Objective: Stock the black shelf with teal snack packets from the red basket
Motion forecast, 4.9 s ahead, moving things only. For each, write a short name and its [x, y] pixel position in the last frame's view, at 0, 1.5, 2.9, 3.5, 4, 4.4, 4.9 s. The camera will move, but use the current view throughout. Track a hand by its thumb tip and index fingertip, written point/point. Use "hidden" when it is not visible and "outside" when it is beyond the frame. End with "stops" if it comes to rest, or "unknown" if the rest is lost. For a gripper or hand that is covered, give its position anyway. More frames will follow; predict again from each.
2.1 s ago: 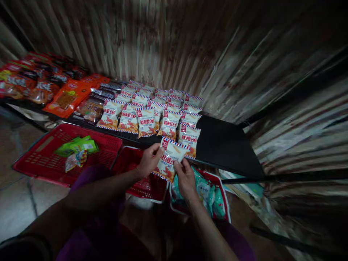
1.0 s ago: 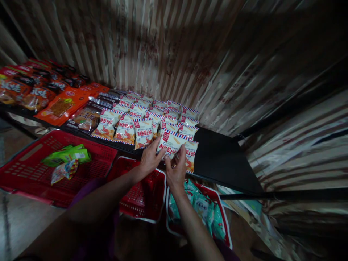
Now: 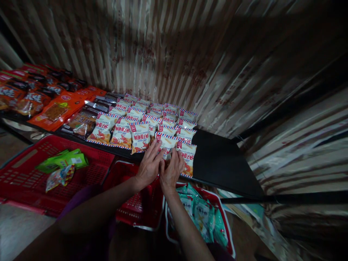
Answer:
white snack packet with striped edges: [186, 158] [186, 150] [184, 147] stops
right hand: [163, 159]/[173, 148] [176, 156]/[184, 146] [175, 152]/[185, 144] [174, 155]/[184, 145] [179, 154]/[190, 146] [176, 152]/[190, 144] [176, 152]/[189, 145]

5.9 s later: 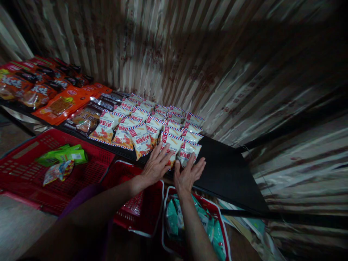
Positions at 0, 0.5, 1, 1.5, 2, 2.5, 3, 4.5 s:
white snack packet with striped edges: [141, 141] [141, 141] [140, 139] [140, 138] [147, 141] [148, 139] [149, 138] [151, 136]
left hand: [168, 165]/[173, 152] [162, 162]/[167, 150] [141, 153]/[141, 139] [140, 150]/[142, 137] [140, 149]/[143, 136] [142, 146]/[149, 137] [150, 147]/[153, 135] [162, 150]/[164, 137]
right hand: [178, 161]/[194, 154] [166, 164]/[177, 152] [146, 155]/[148, 144] [144, 149]/[146, 141] [141, 155]/[146, 146] [145, 162]/[150, 148] [163, 156]/[178, 146] [166, 152]/[182, 145]

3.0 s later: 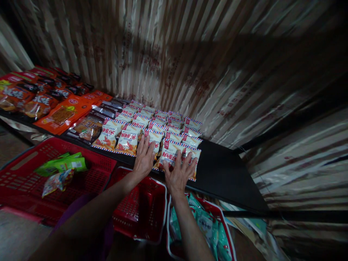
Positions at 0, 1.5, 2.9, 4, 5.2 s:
white snack packet with striped edges: [128, 141] [128, 141] [128, 141] [128, 141] [132, 134]
left hand: [153, 153]/[156, 141] [165, 156]/[166, 143] [164, 155]/[163, 141] [162, 156]/[161, 142] [125, 145]/[129, 136]
right hand: [165, 161]/[179, 151] [169, 158]/[183, 150] [168, 157]/[183, 149] [168, 158]/[182, 150] [131, 145]/[133, 137]

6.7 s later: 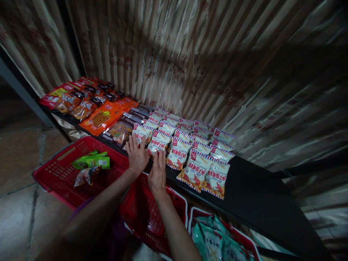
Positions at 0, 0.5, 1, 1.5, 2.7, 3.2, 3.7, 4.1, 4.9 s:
left hand: [145, 149]/[144, 136] [146, 148]/[147, 136] [147, 148]/[147, 136] [151, 148]/[147, 136] [172, 164]/[177, 154] [170, 162]/[176, 156] stops
right hand: [155, 166]/[156, 151] [153, 163]/[157, 149] [151, 161]/[156, 148] [151, 159]/[155, 148] [183, 170]/[191, 160] [186, 169]/[196, 159] [183, 168]/[192, 159] [183, 168]/[192, 158] [185, 170]/[193, 159]

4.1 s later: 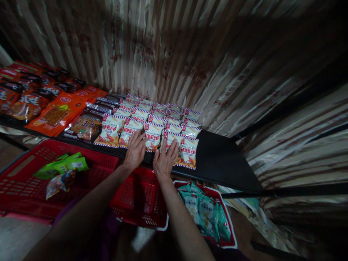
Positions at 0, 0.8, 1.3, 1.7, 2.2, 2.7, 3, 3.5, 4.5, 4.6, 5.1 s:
left hand: [144, 146]/[150, 139] [145, 145]/[152, 139] [143, 144]/[149, 139] [144, 145]/[149, 136] [151, 145]/[151, 133] [151, 146]/[150, 134] [151, 146]/[148, 132] [151, 146]/[149, 135] [149, 146]/[146, 134] [144, 144]/[141, 132] [120, 139]/[111, 130]

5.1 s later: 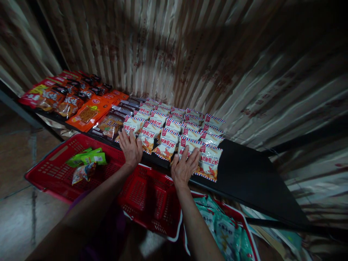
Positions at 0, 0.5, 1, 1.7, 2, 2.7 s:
left hand: [139, 140]/[131, 130] [146, 141]/[138, 129] [146, 142]/[137, 130] [146, 142]/[137, 130] [146, 142]/[137, 130] [167, 165]/[173, 162]
right hand: [178, 155]/[188, 146] [177, 155]/[188, 146] [178, 155]/[187, 146] [178, 155]/[187, 146] [176, 155]/[189, 147] [180, 175]/[188, 164]

